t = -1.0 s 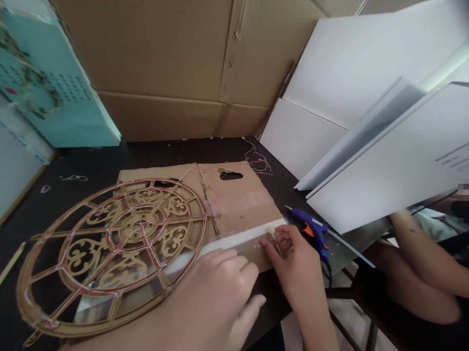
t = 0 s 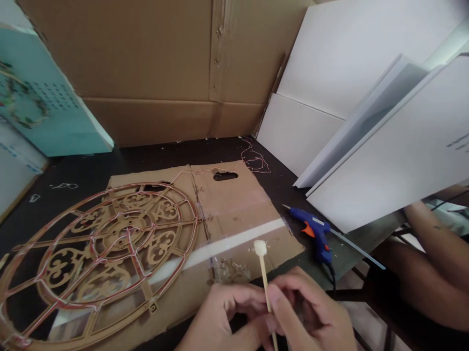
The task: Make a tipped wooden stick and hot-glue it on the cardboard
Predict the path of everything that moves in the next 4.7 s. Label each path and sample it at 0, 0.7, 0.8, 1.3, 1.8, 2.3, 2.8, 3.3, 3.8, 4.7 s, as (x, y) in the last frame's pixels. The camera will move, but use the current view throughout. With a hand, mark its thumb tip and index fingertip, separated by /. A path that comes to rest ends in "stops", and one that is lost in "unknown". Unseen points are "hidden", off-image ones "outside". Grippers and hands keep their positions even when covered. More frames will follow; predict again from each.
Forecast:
wooden stick with a rounded whitish tip: (267, 292) (258, 282) (257, 280) (252, 274) stops
blue hot glue gun with orange trigger: (315, 228) (316, 223) (316, 224) (299, 235) (297, 233) (297, 233) (301, 235) (302, 237) (305, 236) (306, 237)
left hand: (287, 321)/(285, 320) (273, 293)/(272, 284) (271, 286)/(269, 277) (264, 271)/(260, 270) (261, 270)/(259, 272) (260, 270)/(256, 272) (259, 271)/(258, 272) (259, 275)/(260, 272) stops
right hand: (285, 277)/(281, 287) (305, 233)/(323, 239) (305, 238)/(320, 239) (290, 249)/(301, 248) (290, 245)/(302, 243) (292, 245)/(302, 242) (295, 244)/(308, 240) (297, 248)/(309, 243) (300, 247)/(311, 244) (300, 251)/(313, 245)

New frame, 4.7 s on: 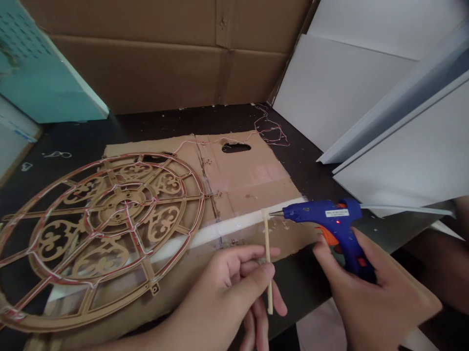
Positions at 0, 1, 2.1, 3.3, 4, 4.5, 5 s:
blue hot glue gun with orange trigger: (334, 219) (337, 221) (346, 222) (340, 221) (337, 220) (346, 222) (341, 219)

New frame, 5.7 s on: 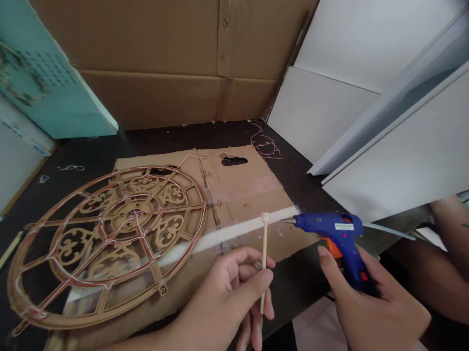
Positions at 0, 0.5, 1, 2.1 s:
wooden stick with a rounded whitish tip: (264, 263) (267, 266) (266, 269) (265, 241)
blue hot glue gun with orange trigger: (341, 232) (342, 231) (349, 236) (323, 218)
left hand: (274, 267)/(268, 266) (279, 279)/(265, 270) (282, 281)/(261, 272) (269, 263)/(255, 264)
right hand: (325, 245)/(344, 239) (327, 245)/(346, 237) (333, 248)/(355, 242) (309, 222)/(322, 229)

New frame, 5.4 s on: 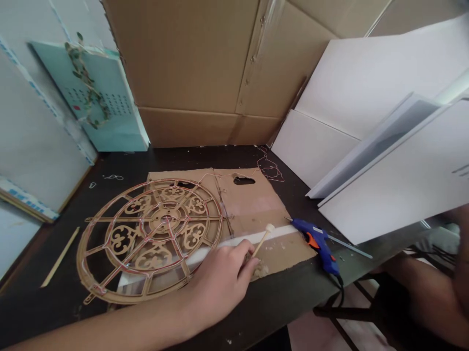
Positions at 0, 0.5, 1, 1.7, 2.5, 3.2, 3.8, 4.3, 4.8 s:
wooden stick with a rounded whitish tip: (259, 244) (261, 244) (261, 249) (263, 255) (269, 251) (265, 251) (265, 252) (273, 249) (285, 255)
left hand: (254, 258)/(253, 262) (255, 262)/(255, 262) (255, 262)/(254, 264) (262, 271)/(255, 269) (257, 263)/(250, 275) (257, 265)/(249, 274) (254, 265)/(250, 278) (259, 267)/(257, 279) (257, 272)/(259, 276)

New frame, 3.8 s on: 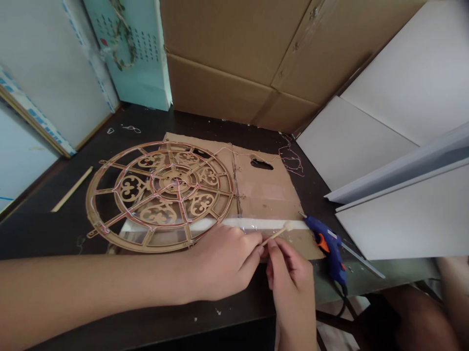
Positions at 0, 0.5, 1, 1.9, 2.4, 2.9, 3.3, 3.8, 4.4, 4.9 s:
wooden stick with a rounded whitish tip: (271, 238) (281, 237) (291, 247) (287, 251) (295, 243) (281, 245) (286, 244) (281, 241) (287, 244) (280, 252)
left hand: (258, 247)/(250, 258) (262, 250)/(256, 261) (259, 254)/(258, 259) stops
right hand: (271, 241)/(261, 250) (277, 238)/(270, 247) (295, 254)/(294, 253) (274, 268)/(295, 239) (282, 262)/(299, 235) (262, 274)/(286, 244) (269, 266)/(291, 241) stops

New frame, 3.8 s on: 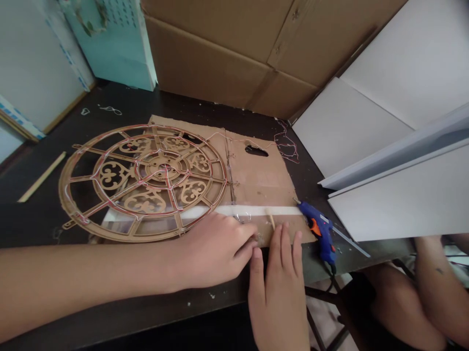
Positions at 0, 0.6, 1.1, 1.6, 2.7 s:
wooden stick with a rounded whitish tip: (274, 227) (280, 230) (273, 238) (283, 235) (257, 248)
left hand: (251, 244)/(251, 247) (251, 241)/(250, 247) (252, 242)/(252, 246) (251, 241)/(254, 244) (270, 239)/(266, 265)
right hand: (260, 252)/(282, 228) (265, 253)/(285, 229) (262, 252)/(282, 229) (284, 245)/(281, 255) unknown

